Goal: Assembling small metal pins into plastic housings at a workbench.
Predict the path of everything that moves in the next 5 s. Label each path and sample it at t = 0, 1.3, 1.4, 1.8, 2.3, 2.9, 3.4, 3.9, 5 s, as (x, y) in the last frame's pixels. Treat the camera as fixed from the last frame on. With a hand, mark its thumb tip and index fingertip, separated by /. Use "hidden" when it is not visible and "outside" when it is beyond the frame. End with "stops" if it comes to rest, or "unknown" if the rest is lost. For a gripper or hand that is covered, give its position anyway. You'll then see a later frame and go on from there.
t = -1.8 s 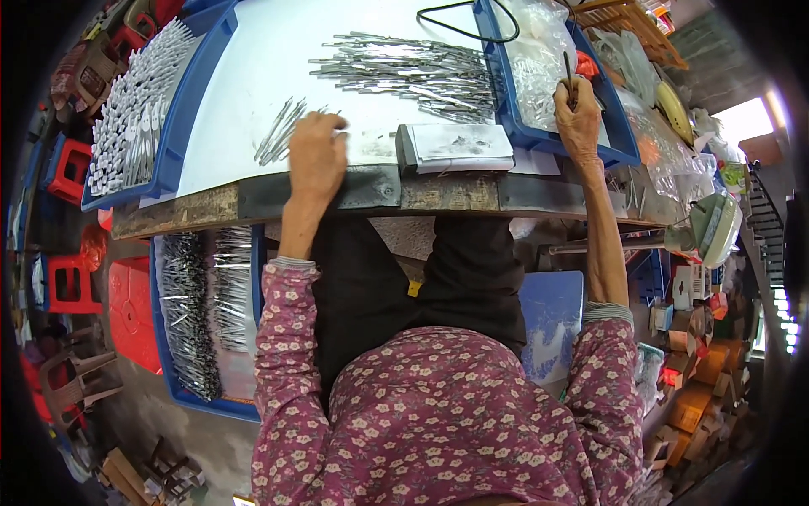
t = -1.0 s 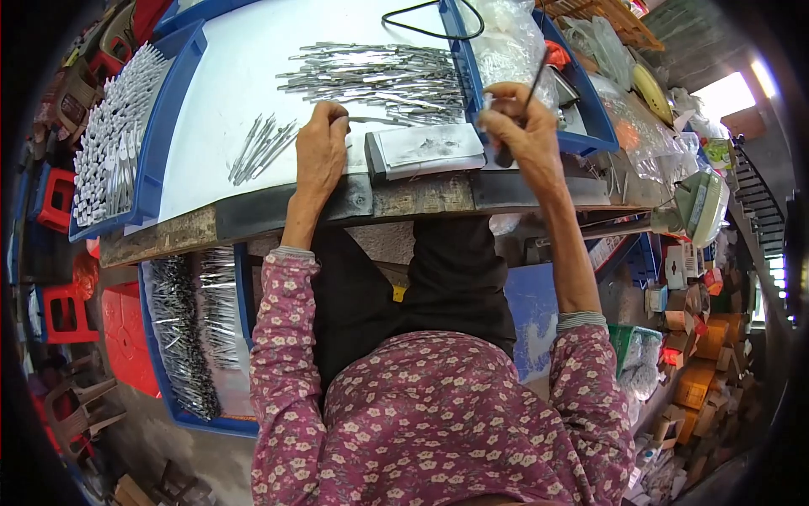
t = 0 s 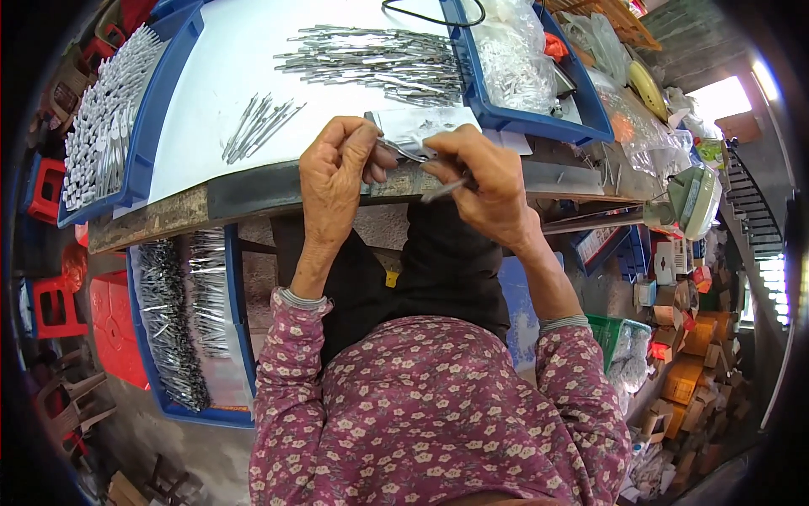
dark-handled screwdriver: (460, 183) hidden hidden (440, 86) (436, 97) (491, 98) (545, 90) (511, 83) (533, 75)
thin metal pin: (401, 151) (409, 134) (408, 133) (403, 135) (407, 139) (414, 135) (431, 131) (352, 105) hidden
left hand: (371, 128)/(379, 132) (386, 130)/(386, 131) (383, 134)/(383, 131) (386, 140)/(386, 137) (389, 137)/(388, 136) (385, 139)/(384, 136) (408, 136)/(410, 132) (328, 118)/(327, 116) (351, 88)/(354, 82)
right hand: (431, 166)/(431, 140) (446, 130)/(429, 121) (442, 124)/(428, 114) (415, 100)/(409, 85) (410, 113)/(424, 109) (456, 103)/(467, 99) (535, 88)/(539, 83) (510, 84)/(510, 78) (522, 74)/(530, 71)

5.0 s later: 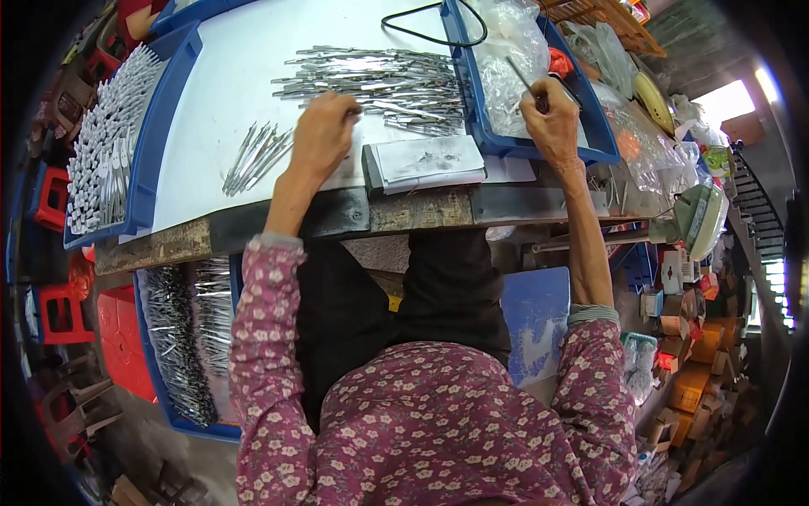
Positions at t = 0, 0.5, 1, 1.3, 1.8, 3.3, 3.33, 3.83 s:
dark-handled screwdriver: (537, 97) (536, 116) (512, 131) (519, 139) (489, 213) (470, 158) (475, 154) (437, 124)
thin metal pin: hidden hidden (404, 102) (389, 129) (409, 205) (417, 167) (418, 168) (406, 168)
small white plastic housing: hidden (496, 121) (473, 128) (468, 140) (425, 197) hidden hidden hidden
left hand: (350, 115)/(353, 109) (378, 112)/(384, 103) (378, 105)/(375, 98) (367, 133)/(368, 123) (388, 208)/(392, 190) (387, 169)/(389, 157) (386, 168)/(388, 158) (388, 171)/(389, 164)
right hand: (526, 97)/(534, 93) (495, 119)/(497, 106) (472, 134)/(471, 115) (479, 138)/(475, 132) (455, 208)/(456, 204) (448, 156)/(434, 147) (446, 148)/(434, 137) (414, 143)/(418, 124)

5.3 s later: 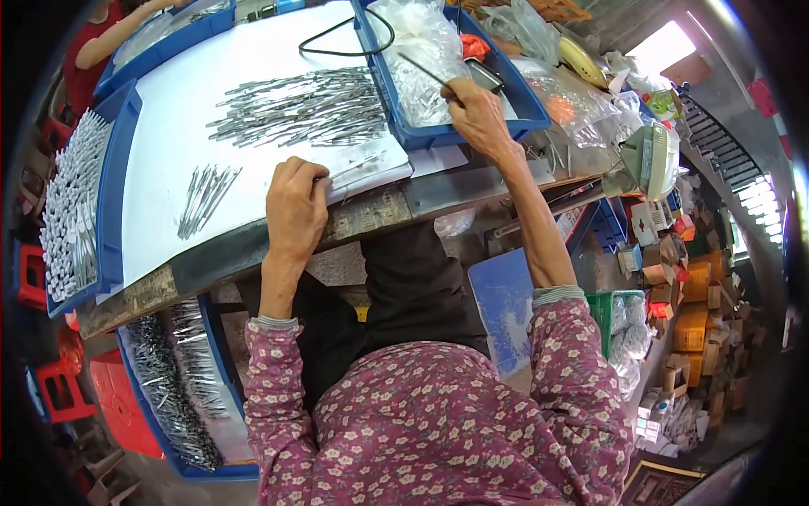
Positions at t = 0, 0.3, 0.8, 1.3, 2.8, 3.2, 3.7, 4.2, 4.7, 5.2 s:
dark-handled screwdriver: (450, 91) (422, 96) (434, 92) (437, 98) (410, 141) (417, 184) (382, 245) (388, 240) (368, 181) (350, 126)
thin metal pin: (350, 168) (265, 170) hidden hidden hidden hidden hidden hidden hidden hidden
thin metal pin: hidden hidden hidden hidden (279, 160) (344, 206) (340, 212) (341, 210) (339, 174) (333, 178)
small white plastic housing: hidden hidden hidden hidden (389, 161) (362, 171) (336, 208) (336, 207) hidden hidden
left hand: (320, 181)/(320, 178) (250, 189)/(248, 185) (193, 216)/(189, 214) (237, 181)/(236, 174) (257, 171)/(264, 170) (308, 203)/(313, 200) (316, 207)/(321, 203) (318, 203)/(322, 198) (315, 179)/(315, 176) (320, 184)/(318, 179)
right hand: (450, 99)/(448, 90) (430, 103)/(434, 99) (433, 97)/(443, 91) (438, 102)/(443, 98) (409, 158)/(405, 155) (391, 179)/(379, 168) (383, 218)/(353, 207) (389, 217)/(355, 206) (378, 159)/(356, 156) (328, 141)/(319, 129)

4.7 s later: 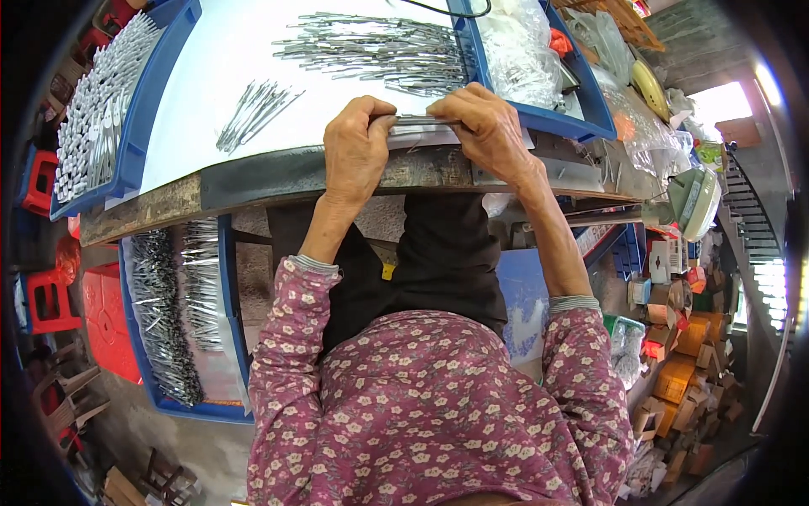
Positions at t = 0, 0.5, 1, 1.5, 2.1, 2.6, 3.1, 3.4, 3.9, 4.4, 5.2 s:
dark-handled screwdriver: (453, 134) (446, 76) (436, 94) (471, 88) (566, 94) (507, 71) (512, 71) (519, 72) (553, 65) (510, 93) (498, 115)
thin metal pin: (416, 120) (406, 123) (409, 125) (413, 122) (437, 121) (407, 107) hidden hidden hidden hidden hidden
small white plastic housing: hidden hidden hidden hidden hidden hidden hidden hidden (519, 72) (481, 94) (467, 130)
left hand: (390, 118)/(390, 115) (391, 126)/(390, 121) (393, 124)/(393, 121) (390, 123)/(390, 122) (415, 124)/(417, 117) (380, 117)/(381, 114) (246, 136)/(246, 133) (247, 127)/(248, 126) (337, 92)/(339, 82) (366, 78)/(365, 72) (359, 80)/(360, 74)
right hand: (458, 118)/(439, 108) (419, 83)/(411, 69) (424, 89)/(435, 83) (440, 93)/(450, 89) (558, 89)/(559, 88) (517, 78)/(512, 72) (518, 75)/(517, 72) (520, 77)/(526, 73) (527, 56)/(526, 59) (482, 105)/(482, 82) (479, 123)/(459, 115)

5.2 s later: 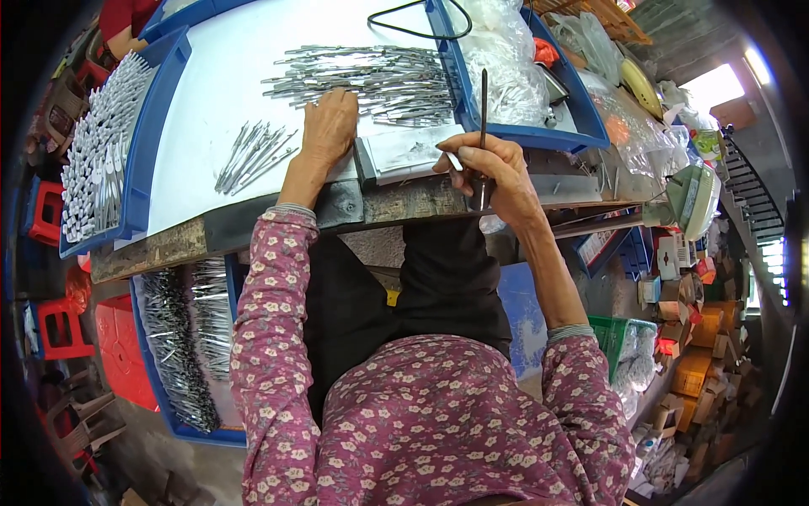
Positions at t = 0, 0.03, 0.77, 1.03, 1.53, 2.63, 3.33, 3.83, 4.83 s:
dark-handled screwdriver: (483, 143) (483, 142) (500, 137) (463, 191) (439, 232) (444, 225) (438, 159) (433, 117) (500, 122)
thin metal pin: hidden hidden (363, 115) (402, 165) (404, 183) (410, 189) (407, 155) (399, 160) (414, 160)
small white plastic housing: (454, 161) (454, 160) (461, 132) (440, 154) (406, 182) (408, 186) hidden hidden hidden
left hand: (350, 113)/(350, 108) (350, 113)/(351, 108) (337, 116)/(339, 114) (367, 157)/(371, 154) (381, 170)/(386, 170) (386, 175)/(393, 174) (379, 154)/(378, 149) (381, 159)/(381, 156) (385, 160)/(385, 157)
right hand: (464, 153)/(445, 146) (465, 154)/(445, 146) (459, 148)/(456, 126) (452, 173)/(441, 148) (442, 209)/(427, 191) (448, 209)/(428, 194) (435, 138)/(428, 128) (407, 134)/(414, 119) (467, 124)/(474, 123)

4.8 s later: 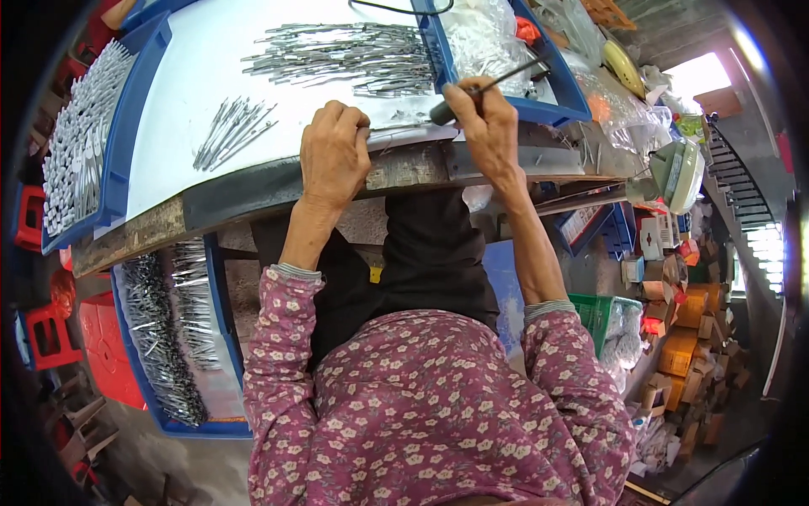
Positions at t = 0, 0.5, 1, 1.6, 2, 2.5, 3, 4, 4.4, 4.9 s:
dark-handled screwdriver: (480, 90) (529, 76) (469, 69) (479, 62) (500, 49) (516, 47) (521, 51) (505, 68) (522, 56) (490, 65)
thin metal pin: (393, 129) (413, 126) (407, 117) (250, 120) hidden hidden hidden hidden hidden hidden
thin metal pin: hidden hidden hidden hidden hidden hidden hidden hidden (364, 79) (370, 111)
small white plastic housing: hidden hidden hidden hidden hidden hidden hidden hidden (502, 80) (460, 70)
left hand: (364, 131)/(364, 128) (384, 130)/(386, 124) (380, 128)/(379, 122) (243, 145)/(243, 136) (221, 152)/(221, 139) (237, 146)/(239, 132) (314, 113)/(318, 106) (354, 95)/(351, 88) (340, 80)/(338, 76) (326, 110)/(333, 105)
right hand: (446, 92)/(454, 92) (517, 76)/(520, 69) (481, 80)/(474, 72) (480, 74)/(482, 71) (486, 60)/(488, 61) (492, 53)/(492, 58) (502, 62)/(501, 58) (493, 81)/(493, 80) (499, 59)/(501, 68) (458, 87)/(442, 52)

